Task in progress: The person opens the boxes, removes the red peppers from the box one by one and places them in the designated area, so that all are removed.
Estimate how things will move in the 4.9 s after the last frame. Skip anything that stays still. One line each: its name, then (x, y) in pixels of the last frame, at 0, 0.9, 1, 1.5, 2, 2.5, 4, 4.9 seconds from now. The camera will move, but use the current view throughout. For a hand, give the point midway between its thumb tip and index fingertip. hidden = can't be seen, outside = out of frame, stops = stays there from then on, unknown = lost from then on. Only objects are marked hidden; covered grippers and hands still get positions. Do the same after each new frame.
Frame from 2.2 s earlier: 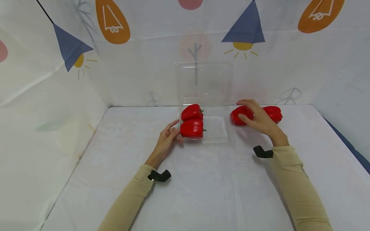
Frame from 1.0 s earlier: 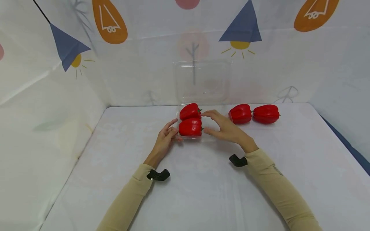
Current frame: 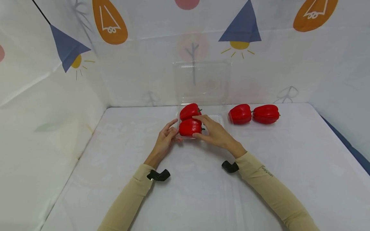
red bell pepper: (190, 128) (192, 124) (192, 124) (196, 124) (205, 123) (215, 124) (238, 120) (248, 120)
right hand: (194, 128) (198, 120) (198, 120) (201, 120) (211, 120) (222, 121) (247, 116) (257, 117)

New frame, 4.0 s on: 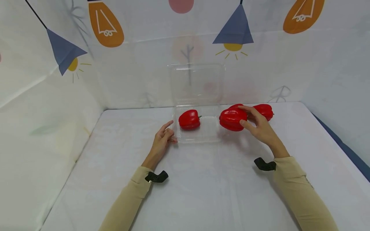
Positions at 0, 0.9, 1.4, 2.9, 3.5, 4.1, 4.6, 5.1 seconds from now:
red bell pepper: (233, 119) (242, 119) (241, 123) (239, 127) stops
right hand: (242, 115) (251, 116) (250, 121) (246, 124) (246, 122) (242, 120) (234, 120) (225, 122)

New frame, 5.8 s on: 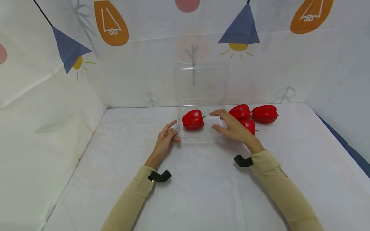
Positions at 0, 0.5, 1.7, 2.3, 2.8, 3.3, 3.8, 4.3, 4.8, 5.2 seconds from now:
red bell pepper: (193, 120) (193, 120) (193, 121) (194, 120) (208, 117) (221, 116) (230, 115) (235, 115) (243, 114) (249, 113)
right hand: (213, 122) (200, 120) (191, 120) (193, 119) (209, 116) (222, 115) (232, 114) (238, 114) (247, 113) (255, 112)

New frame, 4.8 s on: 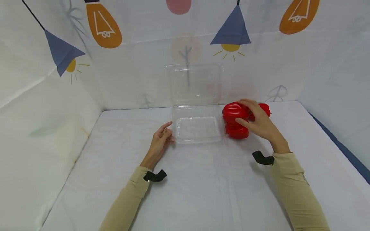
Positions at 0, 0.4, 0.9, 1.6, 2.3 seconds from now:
red bell pepper: (236, 113) (242, 112) (249, 113) (259, 115) (265, 123)
right hand: (240, 112) (248, 111) (254, 111) (264, 113) (271, 121)

